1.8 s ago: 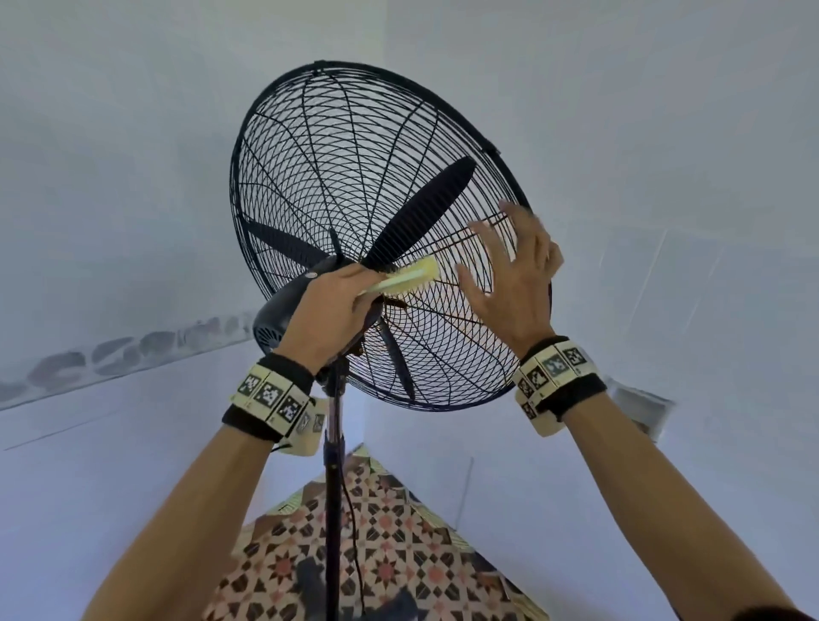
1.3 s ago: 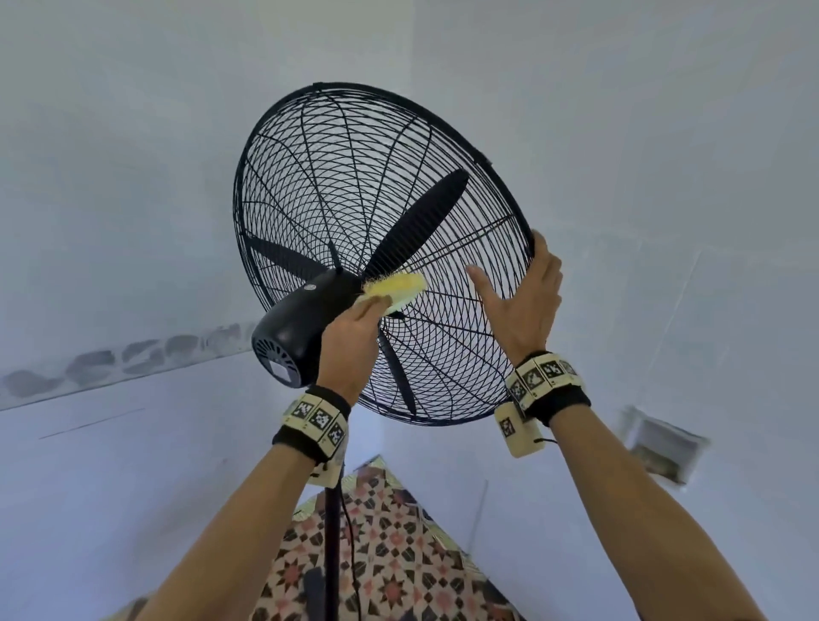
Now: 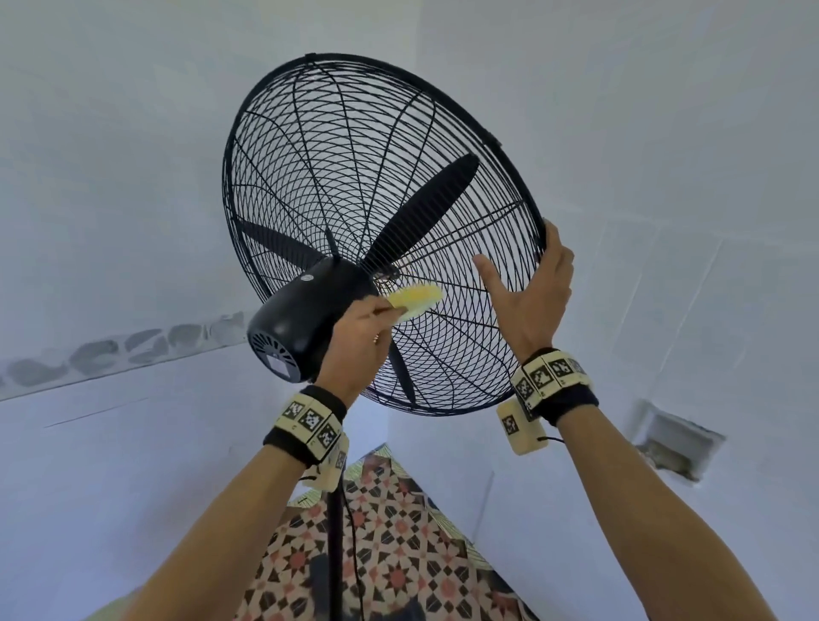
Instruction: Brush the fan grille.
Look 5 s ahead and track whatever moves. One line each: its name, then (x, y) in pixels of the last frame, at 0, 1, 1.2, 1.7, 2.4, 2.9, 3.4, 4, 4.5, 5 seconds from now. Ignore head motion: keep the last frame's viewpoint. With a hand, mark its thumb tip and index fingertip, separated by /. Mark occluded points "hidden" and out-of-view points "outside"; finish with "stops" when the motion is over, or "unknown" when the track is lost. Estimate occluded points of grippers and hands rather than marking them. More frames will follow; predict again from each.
pale green hand brush with yellow bristles: (412, 302) (415, 296) (414, 275) (438, 321) (434, 268) (462, 291) (473, 315) (482, 295) (507, 289) (512, 299)
left hand: (386, 325)/(400, 310) (388, 323)/(403, 303) (392, 307)/(408, 286) (411, 344)/(432, 329) (402, 296)/(421, 276) (429, 318)/(452, 300) (438, 340)/(465, 324) (450, 328)/(470, 304) (469, 321)/(491, 297) (475, 319)/(490, 298)
right hand: (483, 255)/(547, 228) (488, 259)/(550, 232) (486, 261)/(549, 234) (487, 262)/(551, 235) (513, 257)/(541, 247) (521, 261)/(543, 243) (536, 262)/(548, 245) (556, 265)/(551, 244) (562, 266)/(549, 243) (563, 268)/(550, 246)

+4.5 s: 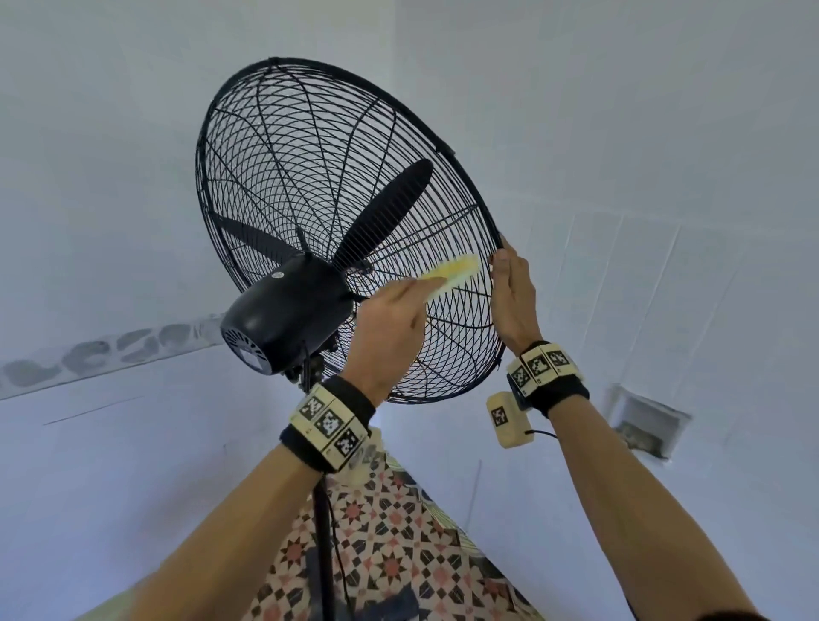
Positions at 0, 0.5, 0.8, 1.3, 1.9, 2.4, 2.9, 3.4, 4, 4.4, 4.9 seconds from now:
pale green hand brush with yellow bristles: (450, 274) (454, 283) (457, 287) (477, 329) (464, 253) (474, 211) (490, 230) (493, 247) (486, 276) (486, 280) (476, 271)
black pedestal fan with wire grille: (331, 255) (332, 254) (330, 254) (334, 255) (344, 255) (354, 230) (359, 241) (360, 256) (360, 261) (344, 259) (317, 250)
left hand: (418, 305)/(437, 282) (422, 303)/(433, 282) (446, 288)/(445, 267) (438, 335)/(472, 324) (448, 278)/(470, 261) (459, 228)/(463, 206) (468, 251)/(491, 231) (471, 269)/(489, 249) (477, 275)/(476, 258) (421, 223)/(463, 180) (425, 199)/(454, 151)
right hand: (507, 253)/(498, 232) (507, 254)/(499, 235) (502, 250)/(492, 243) (510, 255)/(488, 251) (501, 260)/(489, 273) (498, 263)/(490, 279) (497, 263)/(487, 276) (495, 268)/(487, 278) (497, 264)/(485, 249) (520, 276)/(511, 285) (497, 273)/(486, 282)

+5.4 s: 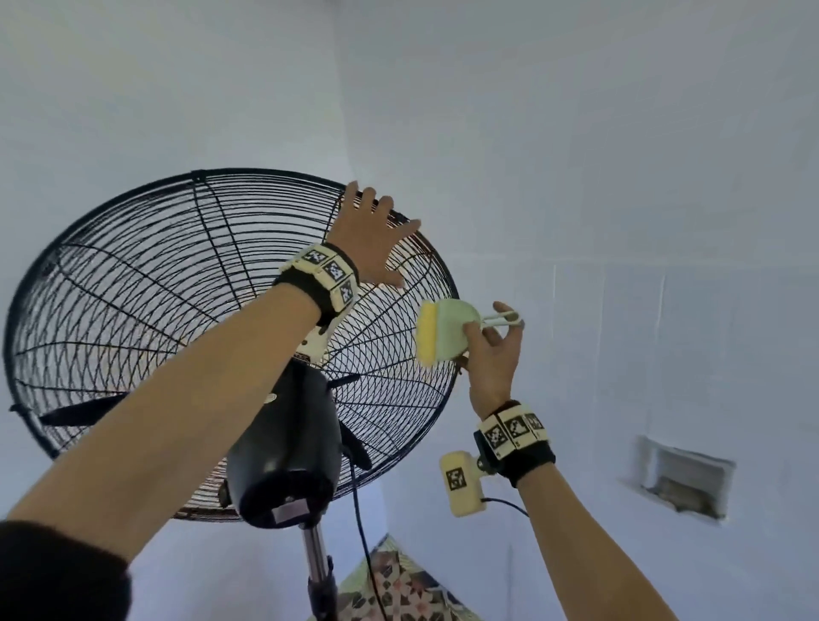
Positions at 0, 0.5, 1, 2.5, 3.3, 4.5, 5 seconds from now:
pale green hand brush with yellow bristles: (450, 329) (464, 260) (465, 270) (444, 285) (423, 307) (391, 334) (352, 367)
black pedestal fan with wire grille: (292, 361) (284, 354) (282, 354) (275, 359) stops
left hand: (406, 283)/(415, 216) (363, 274)/(366, 190) (359, 292)/(368, 194) (333, 315)/(352, 216) (334, 315)/(352, 215) (298, 317)/(287, 220) (297, 318)/(284, 222)
right hand: (470, 325)/(489, 307) (486, 236)/(482, 237) (493, 241)/(492, 242) (453, 287)/(488, 270) (420, 328)/(460, 307) (391, 358)/(430, 325) (356, 390)/(382, 352)

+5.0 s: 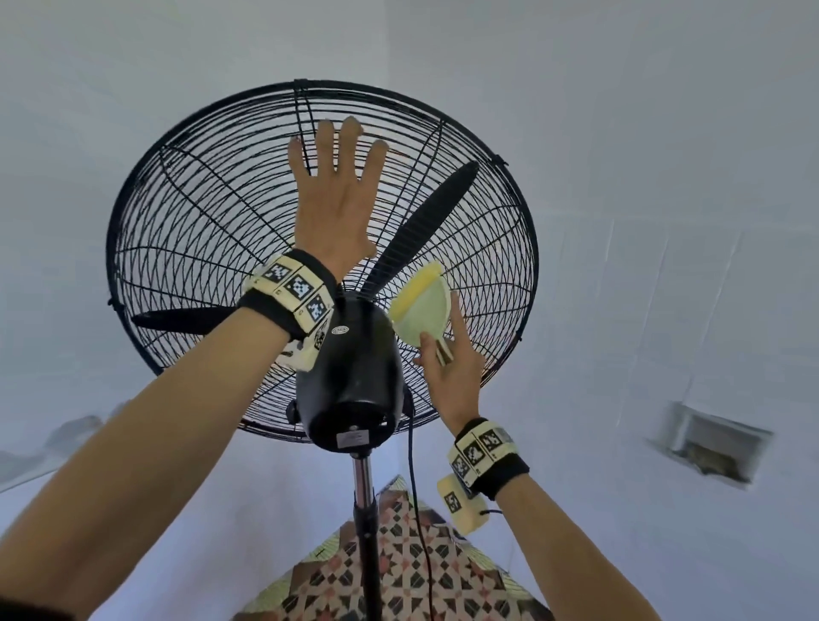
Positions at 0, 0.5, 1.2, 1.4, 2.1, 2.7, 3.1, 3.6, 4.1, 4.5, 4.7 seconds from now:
pale green hand brush with yellow bristles: (424, 309) (432, 299) (431, 313) (454, 295) (442, 305) (458, 267) (422, 289) (400, 282) (411, 277) (413, 276) (437, 294)
right hand: (427, 332)/(455, 295) (446, 318)/(459, 301) (434, 335)/(449, 318) (460, 318)/(482, 304) (452, 322)/(469, 305) (467, 290)/(486, 274) (428, 308)/(432, 301) (417, 304)/(417, 292) (427, 293)/(431, 282) (430, 296)/(433, 289) (442, 311)/(445, 308)

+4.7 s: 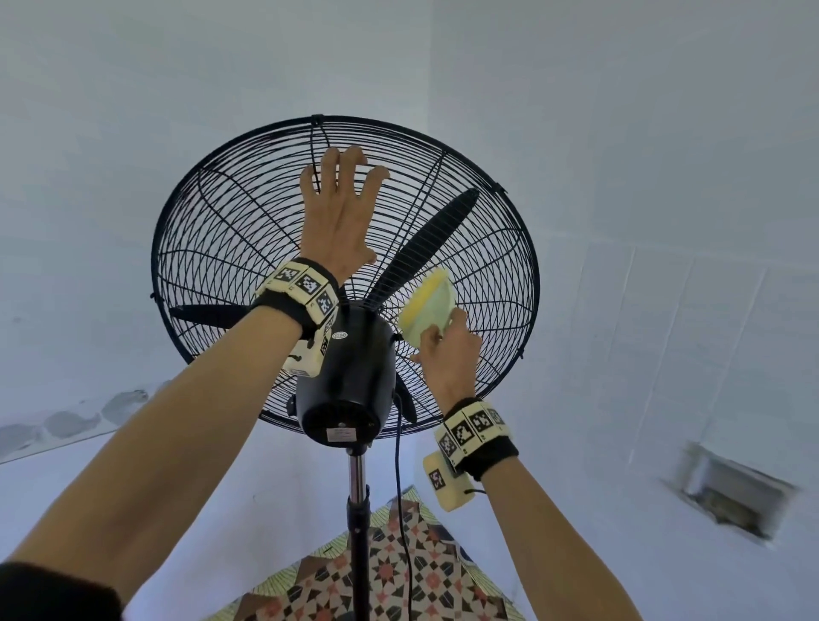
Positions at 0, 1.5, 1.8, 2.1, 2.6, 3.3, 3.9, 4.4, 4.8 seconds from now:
pale green hand brush with yellow bristles: (429, 307) (413, 270) (406, 257) (443, 282) (422, 244) (470, 272) (481, 227) (484, 249) (496, 243)
left hand: (370, 260)/(373, 179) (373, 255)/(376, 181) (390, 249)/(377, 181) (388, 250)/(376, 180) (385, 249)/(374, 179) (385, 254)/(376, 183) (392, 222)/(387, 164) (416, 217)/(388, 146) (415, 220)/(386, 149)
right hand: (432, 324)/(437, 320) (418, 282)/(423, 248) (408, 273)/(412, 240) (443, 284)/(455, 255) (426, 254)/(450, 213) (470, 269)/(507, 240) (486, 232)/(520, 197) (489, 246)/(515, 218) (503, 232)/(523, 210)

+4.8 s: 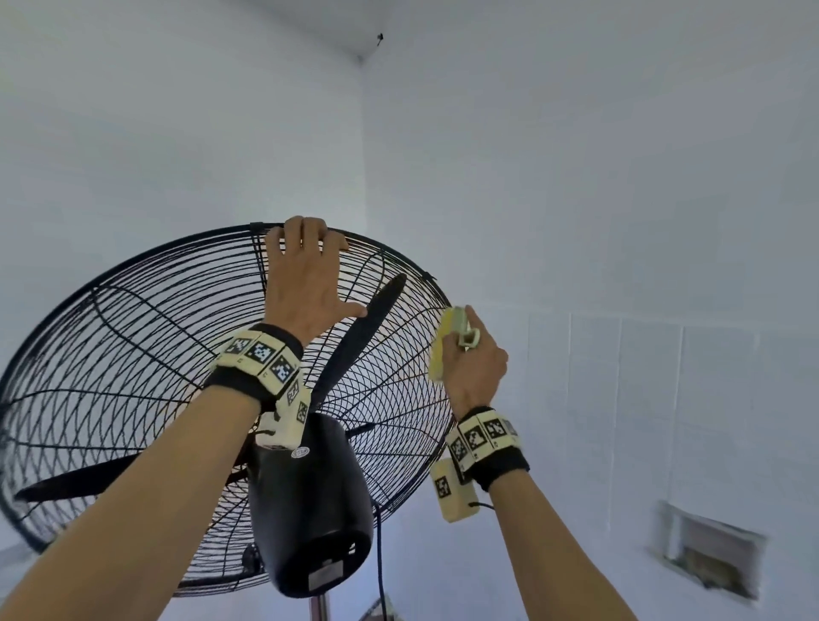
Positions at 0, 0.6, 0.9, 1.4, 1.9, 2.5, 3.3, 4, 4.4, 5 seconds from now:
pale green hand brush with yellow bristles: (450, 333) (457, 306) (429, 282) (450, 286) (457, 293) (430, 274) (447, 282) (412, 257) (406, 252) (400, 265)
black pedestal fan with wire grille: (314, 410) (322, 411) (330, 414) (325, 413) (326, 411) (325, 412) (319, 414) (325, 414) (327, 416) (277, 403)
left hand: (367, 317)/(332, 251) (375, 319)/(339, 252) (376, 318)/(340, 250) (374, 319)/(337, 252) (374, 319)/(338, 252) (374, 319)/(338, 250) (367, 318)/(331, 250) (367, 318)/(331, 251) (369, 318)/(334, 249) (305, 325)/(277, 229)
right hand: (457, 322)/(472, 299) (460, 301)/(466, 290) (443, 271)/(444, 262) (455, 281)/(455, 276) (466, 290)/(465, 283) (441, 267)/(435, 259) (456, 280)/(457, 266) (430, 215)/(426, 213) (428, 211)/(423, 217) (421, 225)/(418, 226)

